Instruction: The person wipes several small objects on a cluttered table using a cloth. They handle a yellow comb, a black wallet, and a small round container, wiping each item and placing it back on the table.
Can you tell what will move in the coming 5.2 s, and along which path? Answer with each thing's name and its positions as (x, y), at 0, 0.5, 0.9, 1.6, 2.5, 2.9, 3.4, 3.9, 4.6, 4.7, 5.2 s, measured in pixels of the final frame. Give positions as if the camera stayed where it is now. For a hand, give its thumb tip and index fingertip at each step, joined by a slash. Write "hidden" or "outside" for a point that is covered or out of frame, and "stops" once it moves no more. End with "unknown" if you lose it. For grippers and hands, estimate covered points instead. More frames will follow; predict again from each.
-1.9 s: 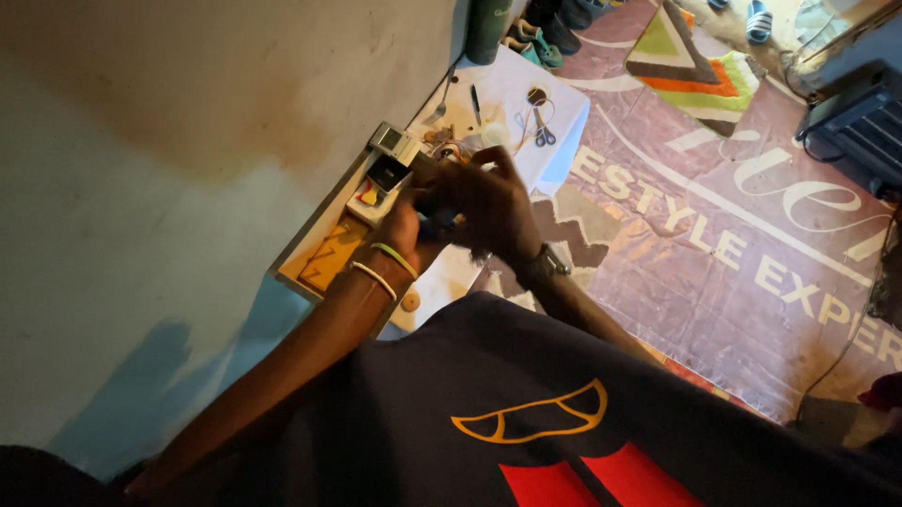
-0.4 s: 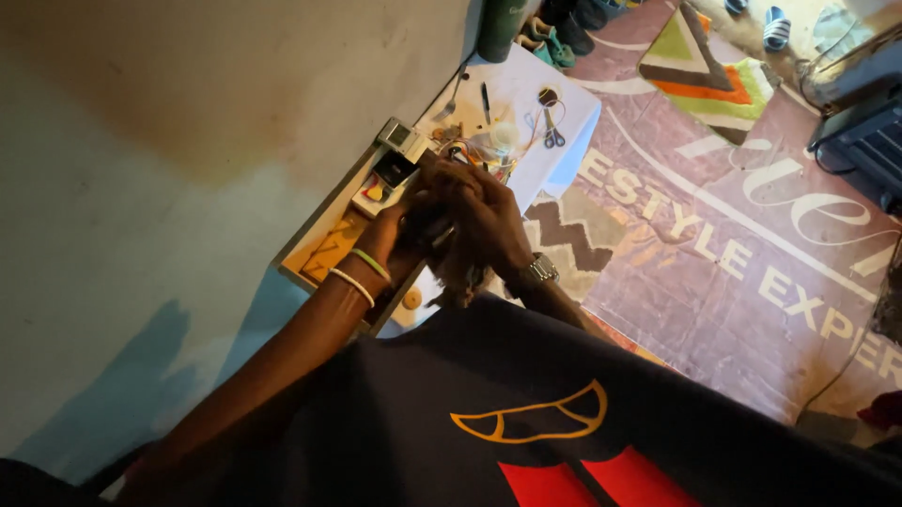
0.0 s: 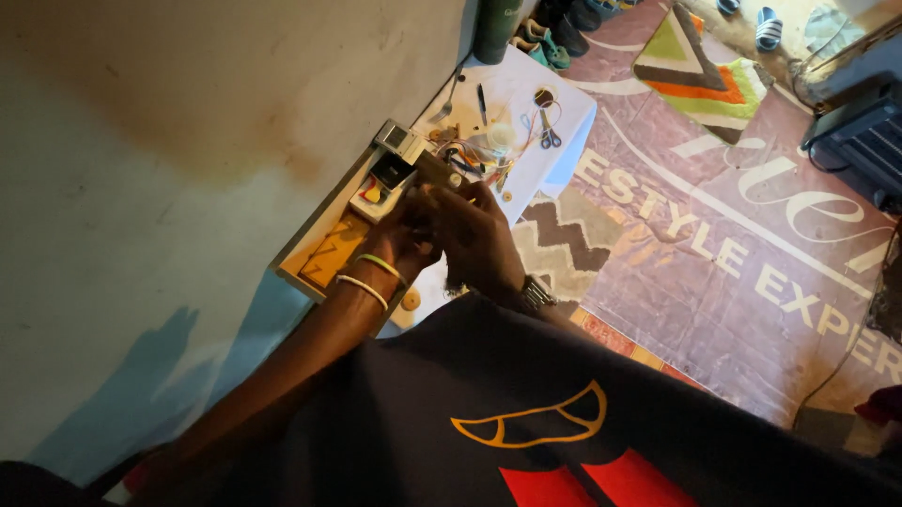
small round blue and red container: (424, 210) (423, 194) (424, 210) (418, 203) (426, 194) (418, 188) (434, 182) (424, 185) (420, 184) (415, 181) (419, 193)
brown wiping cloth: (451, 246) (445, 250) (457, 264) (455, 258) (453, 245) (464, 254) (467, 222) (450, 224) (455, 231) (449, 240) (463, 239)
left hand: (447, 230)/(435, 210) (406, 175)/(400, 169) (413, 180)/(404, 191) (408, 180)/(430, 196) (443, 181)/(442, 188) (433, 166)/(414, 177) (440, 166)/(434, 161) (421, 171)/(428, 176) (414, 154)/(431, 165) (416, 152)/(423, 157) (424, 162)/(429, 174)
right hand: (432, 217)/(428, 185) (415, 231)/(417, 201) (442, 202)/(437, 196) (435, 201)/(434, 184) (454, 184)/(454, 164) (446, 202)/(447, 178) (461, 177)/(462, 152) (431, 216)/(421, 208) (430, 210)/(431, 206) (430, 238)/(433, 219) (429, 210)/(422, 194)

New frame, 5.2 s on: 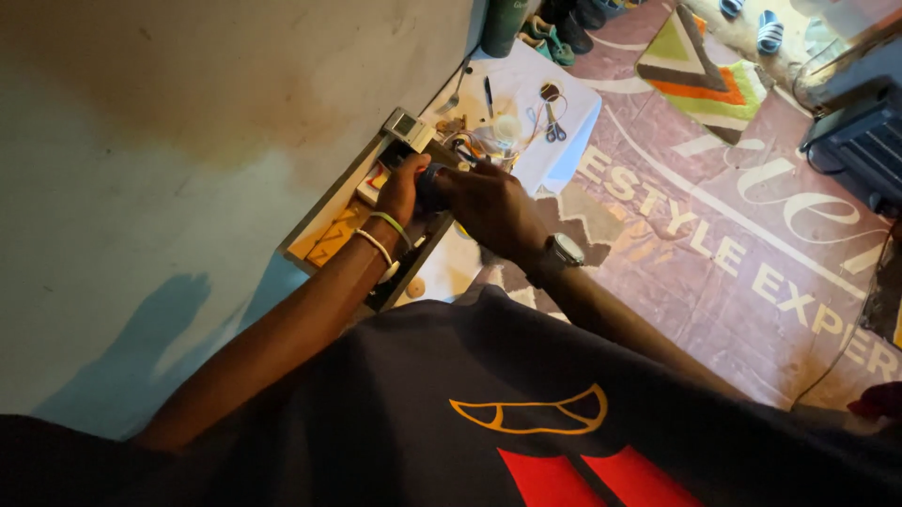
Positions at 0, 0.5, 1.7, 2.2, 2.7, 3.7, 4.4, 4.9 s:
small round blue and red container: (431, 187) (438, 184) (450, 176) (449, 192) (444, 174) (452, 168) (461, 184) (423, 158)
brown wiping cloth: (479, 232) (480, 252) (494, 210) (485, 221) (478, 233) (487, 210) (500, 222) (459, 239)
left hand: (438, 156)/(441, 168) (418, 142)/(437, 161) (459, 195)/(446, 159) (438, 209)/(458, 147) (444, 194)/(447, 143) (453, 177)/(436, 154) (471, 156)/(455, 163) (413, 139)/(415, 166)
right hand: (446, 203)/(439, 187) (467, 182)/(464, 201) (476, 181)/(487, 158) (485, 184)/(474, 171) (488, 180)/(478, 164) (477, 150)/(465, 148) (471, 145)/(464, 135) (451, 180)/(459, 167)

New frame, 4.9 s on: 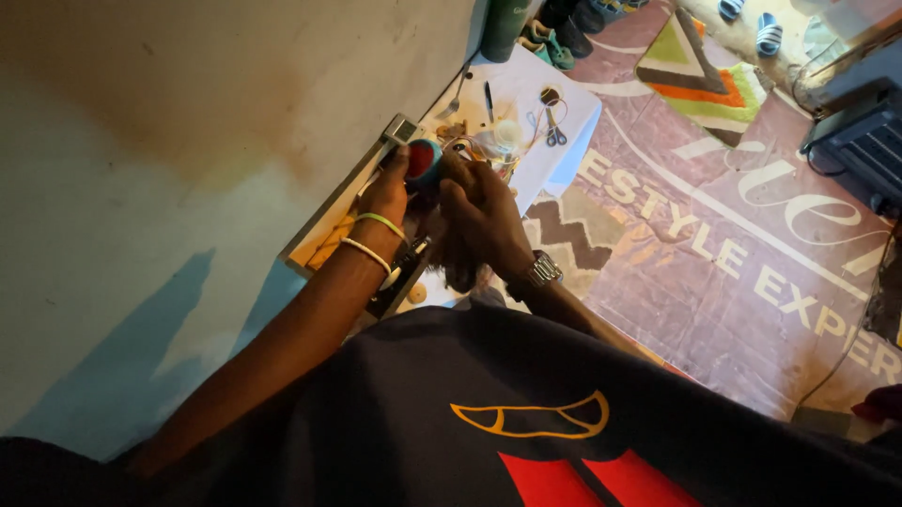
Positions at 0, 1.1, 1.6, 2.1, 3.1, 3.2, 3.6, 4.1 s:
small round blue and red container: (421, 162) (394, 240) (370, 261) (408, 270) (362, 222) (359, 215) (365, 220) (361, 204)
brown wiping cloth: (457, 242) (467, 246) (488, 285) (462, 308) (510, 294) (511, 296) (509, 294) (513, 282)
left hand: (411, 143)/(413, 171) (394, 226)/(393, 228) (361, 246)/(373, 255) (396, 258)/(403, 264) (353, 224)/(353, 225) (350, 217)/(353, 216) (357, 217)/(355, 219) (340, 200)/(341, 213)
right hand: (448, 185)/(457, 171) (489, 204)/(482, 217) (482, 227)/(478, 227) (443, 250)/(441, 257) (510, 248)/(514, 261) (511, 252)/(514, 264) (504, 253)/(508, 267) (517, 241)/(517, 257)

